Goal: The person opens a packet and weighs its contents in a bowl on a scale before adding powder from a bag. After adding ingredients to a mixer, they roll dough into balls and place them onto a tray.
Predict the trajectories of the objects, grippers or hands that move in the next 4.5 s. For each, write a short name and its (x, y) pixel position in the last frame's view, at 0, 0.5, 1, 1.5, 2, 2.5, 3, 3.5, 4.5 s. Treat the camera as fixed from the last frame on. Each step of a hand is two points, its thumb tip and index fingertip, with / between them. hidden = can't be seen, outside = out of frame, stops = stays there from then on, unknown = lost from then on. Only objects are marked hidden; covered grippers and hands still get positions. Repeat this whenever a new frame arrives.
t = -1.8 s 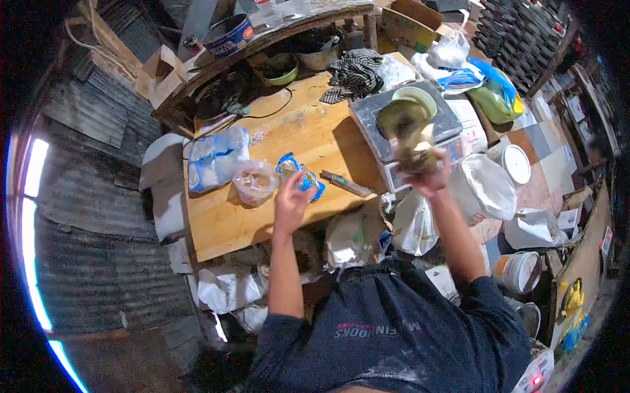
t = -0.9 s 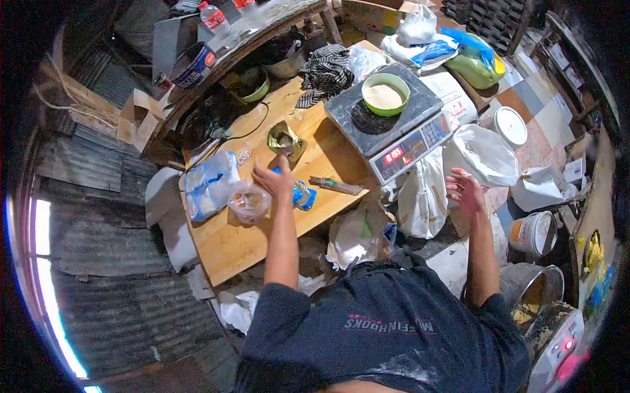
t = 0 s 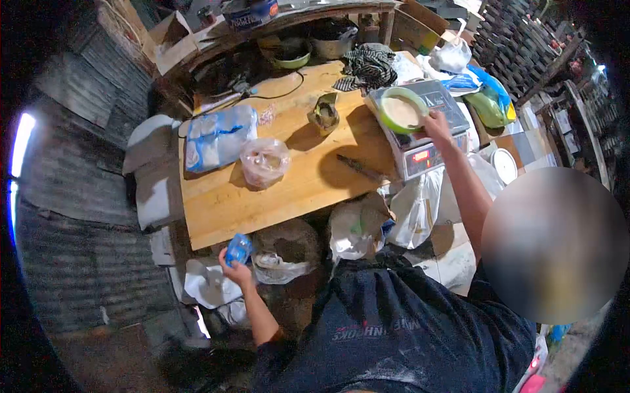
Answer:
small blue packet: (237, 250) (245, 257) (341, 223) (488, 305) (521, 267) (547, 238) (537, 225) (520, 236) hidden
green bowl of powder: (402, 109) (314, 169) (325, 177) hidden hidden hidden hidden hidden hidden
left hand: (235, 256)/(229, 246) (242, 248)/(244, 251) (344, 223)/(347, 220) (482, 305)/(487, 285) (514, 275)/(523, 255) (535, 212)/(534, 207) (508, 186)/(504, 180) (495, 195)/(490, 191) (563, 157)/(560, 155)
right hand: (420, 112)/(414, 114) (332, 169)/(334, 163) (399, 238)/(391, 228) (495, 312)/(496, 301) (520, 272)/(519, 268) (548, 240)/(545, 239) (544, 223)/(543, 225) (530, 229)/(526, 238) (562, 207)/(557, 207)

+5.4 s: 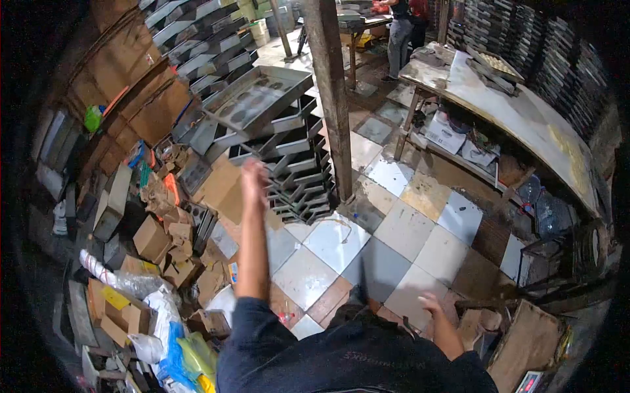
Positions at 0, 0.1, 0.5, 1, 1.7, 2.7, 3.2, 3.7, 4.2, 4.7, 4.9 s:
metal baking tray with dark round marks: (258, 98) (259, 99) (252, 101) (344, 100) (462, 113) (476, 96) stops
small dough ball: hidden hidden hidden hidden hidden hidden hidden (544, 125) (535, 135) hidden hidden
small dough ball: hidden hidden hidden hidden hidden hidden hidden hidden (543, 148) (552, 158) (556, 163)
left hand: (256, 162)/(261, 163) (232, 131)/(237, 135) (236, 122)/(242, 124) (353, 183)/(344, 176) (467, 146)/(467, 145) (486, 105)/(479, 104) (550, 127)/(548, 125) (547, 126)/(541, 121) (534, 130)/(533, 131) (527, 136)/(524, 134) (527, 133)/(525, 126)
right hand: (418, 299)/(419, 301) (444, 307)/(446, 306) (464, 337)/(465, 340) (480, 265)/(480, 266) (506, 162)/(503, 161) (569, 169)/(568, 170) (560, 159)/(561, 156) (561, 158)/(562, 157) (545, 143)/(545, 141) (554, 153)/(554, 156) (557, 158)/(557, 157)

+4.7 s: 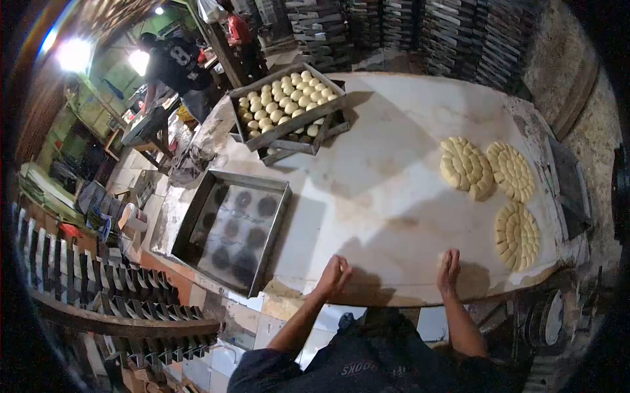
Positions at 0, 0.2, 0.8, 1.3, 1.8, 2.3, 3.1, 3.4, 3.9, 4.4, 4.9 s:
small dough ball: (437, 260) (449, 262) (423, 247) (421, 249) (419, 238) (295, 255) (258, 253) stops
left hand: (347, 264)/(343, 259) (355, 245)/(348, 232) (382, 228)/(377, 219) (369, 228)/(366, 222) (361, 236)/(363, 226) (246, 274)/(233, 261) (239, 280)/(226, 266) (221, 302)/(212, 289) (177, 293)/(175, 289) (169, 300)/(172, 305) (137, 241)/(139, 244)
right hand: (437, 255)/(442, 254) (448, 257)/(452, 250) (428, 241)/(431, 235) (426, 234)/(429, 231) (420, 228)/(422, 222) (290, 256)/(283, 243) (274, 246)/(262, 238) (224, 240)/(219, 229) (174, 230)/(170, 224) (142, 186)/(140, 180) (140, 168)/(140, 165)

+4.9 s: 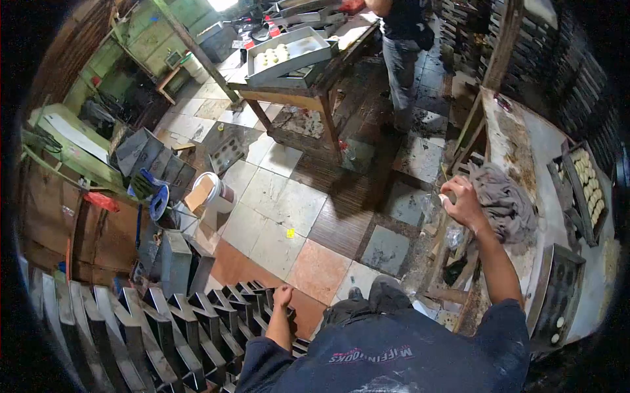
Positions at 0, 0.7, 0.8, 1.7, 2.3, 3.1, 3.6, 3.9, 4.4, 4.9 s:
ragged scrap of dough: hidden (332, 36) (332, 36) (335, 35) (393, 93) outside outside outside outside outside
left hand: (293, 285)/(292, 287) (300, 252)/(302, 254) (299, 257)/(302, 262) (300, 247)/(303, 253) (278, 225)/(278, 230) (397, 271)/(394, 268) (428, 326)/(426, 324) (453, 355)/(452, 352) outside outside
right hand: (446, 195)/(447, 189) (352, 45)/(353, 43) (348, 41)/(348, 37) (333, 36)/(336, 29) (396, 95)/(402, 77) outside outside outside outside outside

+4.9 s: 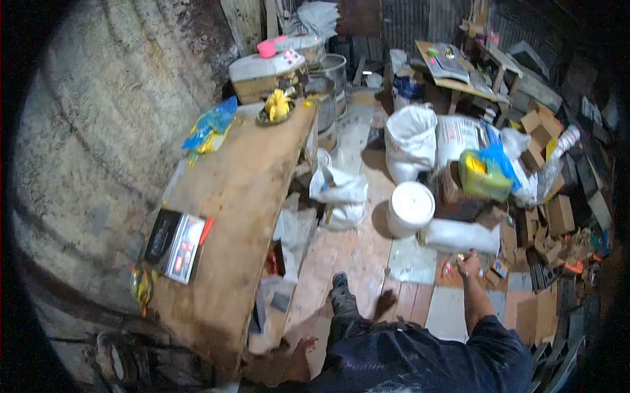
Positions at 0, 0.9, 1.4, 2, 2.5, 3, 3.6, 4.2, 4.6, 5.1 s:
ragged scrap of dough: (460, 258) (448, 158) (406, 92) (352, 53) hidden hidden hidden hidden hidden hidden
left hand: (315, 335)/(317, 335) (337, 191)/(336, 192) (339, 153)/(340, 155) (334, 136)/(334, 137) (356, 114)/(357, 116) (380, 119)/(381, 121) (398, 135)/(399, 135) (377, 149)/(377, 156) (392, 159)/(392, 162) (402, 217)/(403, 216)
right hand: (461, 255)/(472, 247) (446, 152)/(452, 151) (405, 91)/(411, 86) (352, 52)/(354, 47) (334, 63)/(331, 62) (333, 66)/(330, 67) (349, 86)/(343, 91) (341, 98)/(336, 103) (332, 113)/(327, 121) (314, 192)/(306, 201)

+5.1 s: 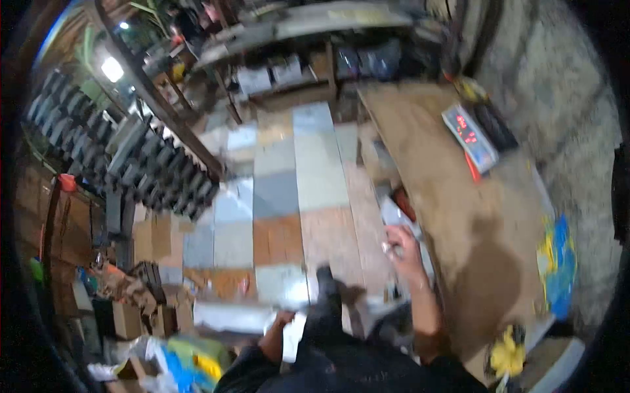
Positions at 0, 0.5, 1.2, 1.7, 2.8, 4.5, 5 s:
cut dough piece: hidden hidden hidden hidden (351, 18) (340, 26) (339, 20)
left hand: (295, 309)/(295, 311) (263, 219)/(264, 225) (270, 143)/(267, 149) (273, 41)/(269, 39) (343, 17)/(344, 19) (313, 29)/(314, 28) (307, 34)/(306, 33)
right hand: (385, 247)/(386, 228) (346, 152)/(349, 143) (312, 42)/(313, 38) (329, 36)/(330, 38) (351, 15)/(352, 19) (341, 25)/(340, 27) (338, 20)/(339, 20)

